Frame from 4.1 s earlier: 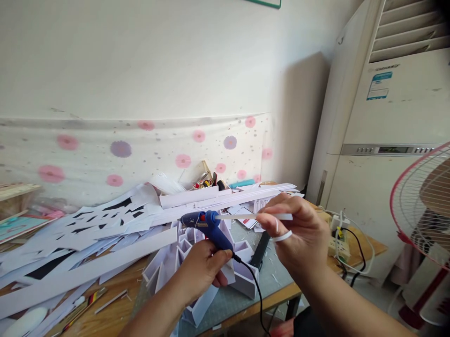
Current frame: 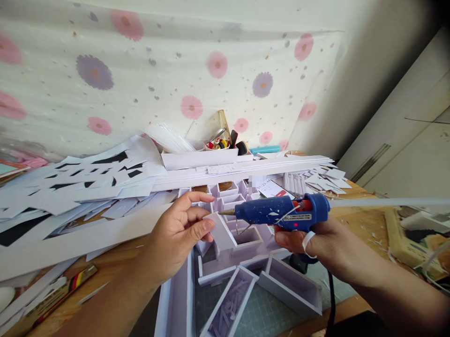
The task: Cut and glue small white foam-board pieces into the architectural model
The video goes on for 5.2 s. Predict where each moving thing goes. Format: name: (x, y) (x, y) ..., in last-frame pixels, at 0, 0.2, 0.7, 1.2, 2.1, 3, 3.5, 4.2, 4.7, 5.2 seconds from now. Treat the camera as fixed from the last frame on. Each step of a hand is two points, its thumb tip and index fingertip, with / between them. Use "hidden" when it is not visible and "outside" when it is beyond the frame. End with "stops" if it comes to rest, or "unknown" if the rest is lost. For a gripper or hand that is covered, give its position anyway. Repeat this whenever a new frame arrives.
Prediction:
blue hot glue gun: (288, 213) (286, 214) (289, 217) (299, 228) (300, 225) (314, 219) (310, 219) (314, 223) (291, 245) (273, 248)
long translucent glue stick: (389, 202) (382, 203) (390, 205) (399, 209) (416, 214) outside outside outside (425, 301) (391, 314)
small white foam-board rectangle: (221, 232) (221, 233) (213, 223) (209, 215) (211, 216) (211, 209) (209, 208) (206, 199) (200, 192) (204, 196)
left hand: (214, 215)/(210, 202) (214, 215)/(208, 203) (208, 211)/(200, 197) (204, 204)/(194, 191) (204, 207)/(198, 206) (204, 210)/(195, 206) (203, 213)/(193, 204) (201, 207)/(190, 201) (195, 203)/(186, 206) (197, 206)/(182, 224)
right hand: (275, 237)/(276, 235) (275, 236)/(275, 232) (276, 242)/(274, 237) (288, 252)/(292, 255) (284, 250)/(289, 256) (285, 236)/(287, 242) (285, 239)/(287, 243) (288, 247)/(287, 237) (276, 252)/(275, 258) (265, 263)/(261, 255)

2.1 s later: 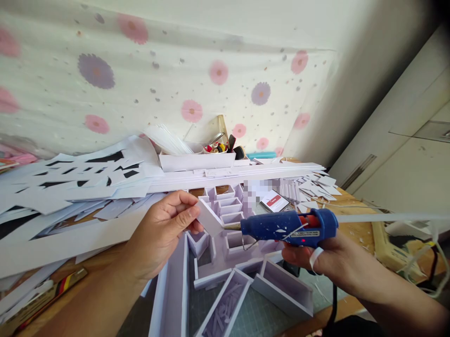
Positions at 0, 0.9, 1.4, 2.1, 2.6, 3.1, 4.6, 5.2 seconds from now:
blue hot glue gun: (294, 227) (306, 221) (303, 222) (306, 226) (285, 246) (268, 249) (288, 234) (299, 234)
long translucent glue stick: (392, 217) (436, 243) (426, 239) (424, 244) (400, 295) (372, 308) (402, 301) (427, 293)
small white foam-board rectangle: (210, 217) (210, 211) (208, 210) (205, 200) (200, 194) (204, 198) (206, 198) (207, 202)
left hand: (204, 208)/(197, 207) (204, 211)/(194, 207) (203, 214)/(192, 205) (201, 208)/(189, 203) (195, 205)/(185, 207) (197, 207)/(182, 225) stops
right hand: (279, 250)/(283, 257) (280, 237)/(282, 244) (280, 240)/(282, 245) (282, 249)/(281, 239) (271, 253)/(270, 258) (261, 264)/(257, 256) (276, 240)/(279, 245) (280, 241)/(284, 247)

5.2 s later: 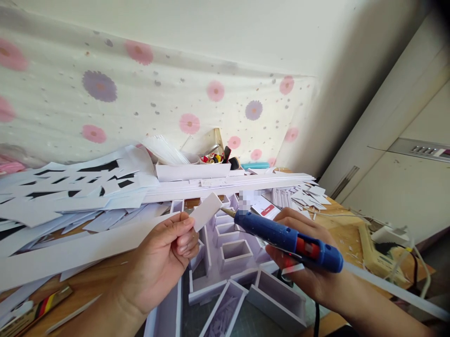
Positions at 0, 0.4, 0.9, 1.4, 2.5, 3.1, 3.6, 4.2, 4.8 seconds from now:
blue hot glue gun: (290, 242) (285, 245) (296, 219) (297, 201) (339, 245) (336, 256) (344, 242) (282, 260) (287, 256)
long translucent glue stick: (395, 290) (393, 301) (409, 251) (398, 227) outside outside outside (354, 301) (349, 290)
small white foam-board rectangle: (205, 212) (206, 212) (207, 213) (277, 236) (366, 322) outside (213, 203) (218, 208) (219, 210)
left hand: (198, 219)/(182, 233) (198, 219)/(182, 232) (201, 220)/(188, 227) (273, 250)/(258, 240) outside/(339, 313) outside (203, 213)/(196, 216) (207, 214)/(206, 215) (208, 213)/(206, 217)
right hand: (273, 249)/(277, 255) (277, 260)/(279, 257) (272, 235)/(278, 235) (316, 195)/(274, 216) outside/(436, 248) (348, 285)/(283, 270) (312, 261)/(298, 250) (265, 269)/(267, 265) (268, 266)/(273, 263)

